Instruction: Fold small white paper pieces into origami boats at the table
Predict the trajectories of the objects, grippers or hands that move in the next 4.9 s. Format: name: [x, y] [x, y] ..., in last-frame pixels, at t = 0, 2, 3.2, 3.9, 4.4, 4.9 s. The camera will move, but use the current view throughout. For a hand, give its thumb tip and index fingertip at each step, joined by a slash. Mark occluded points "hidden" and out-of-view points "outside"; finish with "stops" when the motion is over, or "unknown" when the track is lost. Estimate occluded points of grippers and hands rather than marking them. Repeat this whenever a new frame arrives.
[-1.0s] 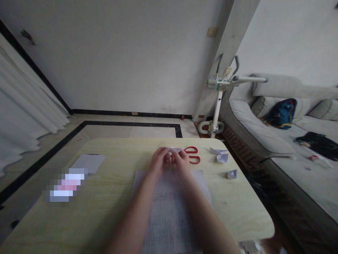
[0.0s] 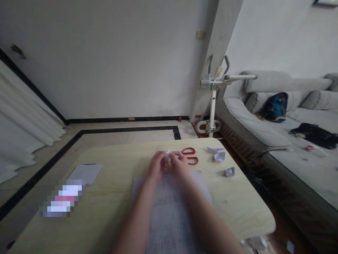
left hand: [166, 153]/[165, 156] [160, 150]/[159, 154] [169, 153]/[167, 156] [171, 154]/[169, 157] [169, 152]/[169, 154] [170, 154]/[171, 150]
right hand: [171, 154]/[171, 156] [175, 154]/[175, 151] [174, 153]/[173, 155] [174, 152]/[173, 155] [174, 153]/[173, 155] [175, 155]/[174, 153]

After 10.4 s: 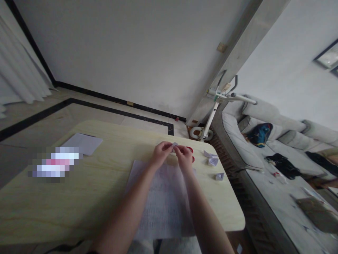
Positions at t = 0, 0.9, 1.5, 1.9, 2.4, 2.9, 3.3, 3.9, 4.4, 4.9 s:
small white folded paper piece: [175, 146] [223, 172] [221, 174] [221, 173] [221, 175] [222, 181] [217, 180] [179, 151] [180, 151] [183, 151]
white origami paper boat: [219, 176] [219, 176] [219, 176] [219, 176] [219, 176] [221, 182] [216, 182] [177, 153] stops
left hand: [176, 146]/[174, 146] [171, 147]/[173, 147] [171, 147]/[174, 148] [171, 147]/[174, 148] [171, 147]/[174, 148] [172, 147]/[174, 148] [173, 148]/[175, 149] [176, 147]/[179, 149] stops
right hand: [175, 147]/[174, 148] [228, 171]/[226, 173] [222, 174]/[221, 174] [221, 171]/[221, 173] [224, 175]/[222, 176] [224, 184]/[221, 178] [218, 184]/[213, 176] [179, 154]/[179, 149] [182, 152]/[184, 152] [184, 152]/[183, 153]

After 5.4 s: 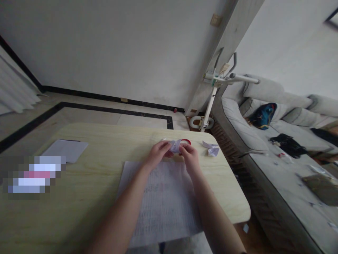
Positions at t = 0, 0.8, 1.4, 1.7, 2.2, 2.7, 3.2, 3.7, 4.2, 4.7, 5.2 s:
small white folded paper piece: [178, 145] [185, 144] [185, 146] [183, 145] [183, 146] [181, 145] [178, 147] [178, 147] stops
white origami paper boat: [174, 147] [172, 146] [169, 147] [168, 144] [167, 143] [170, 145] [174, 148] stops
left hand: [173, 143]/[175, 145] [170, 143]/[174, 140] [168, 141]/[173, 140] [166, 140]/[171, 141] [165, 137]/[169, 143] unknown
right hand: [179, 146]/[178, 147] [186, 145]/[185, 146] [185, 146]/[185, 148] [184, 147]/[183, 149] [184, 147]/[184, 150] [182, 147]/[181, 148] [180, 148]/[178, 150] [179, 149]/[178, 150] [178, 151]/[177, 154] stops

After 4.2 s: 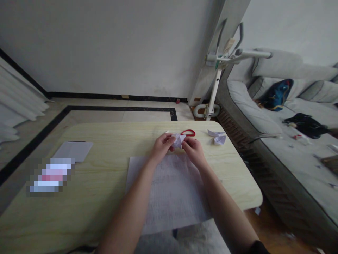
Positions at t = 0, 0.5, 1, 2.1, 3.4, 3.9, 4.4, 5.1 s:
left hand: [176, 136]/[176, 140] [178, 136]/[177, 138] [177, 135]/[176, 140] [183, 140]/[184, 138] [180, 141]/[181, 138] [175, 140]/[178, 136] [178, 143]/[180, 138] [179, 143]/[181, 140]
right hand: [182, 142]/[181, 146] [181, 144]/[181, 148] [181, 143]/[182, 148] [182, 142]/[184, 147] [183, 140]/[183, 138] [182, 143]/[182, 139] [184, 141]/[183, 140] [184, 142]/[182, 142]

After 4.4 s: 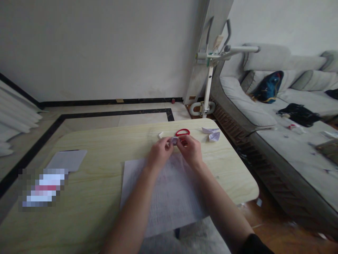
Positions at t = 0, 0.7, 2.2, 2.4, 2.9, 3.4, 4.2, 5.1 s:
small white folded paper piece: [174, 141] [172, 143] [176, 143] [176, 145] [176, 145] [175, 145] [170, 140] [164, 137]
white origami paper boat: [173, 142] [172, 143] [176, 144] [176, 146] [176, 146] [175, 146] [170, 140] [164, 138]
left hand: [172, 144]/[174, 138] [173, 143]/[175, 140] [173, 145]/[176, 140] [175, 147]/[180, 142] [174, 147]/[179, 146] [175, 147]/[178, 144] [169, 136]/[172, 141] [161, 135]/[165, 135]
right hand: [178, 141]/[177, 140] [177, 142]/[176, 142] [178, 144]/[175, 142] [178, 144]/[175, 142] [178, 144]/[175, 143] [178, 144]/[176, 142] [218, 126]/[202, 124] unknown

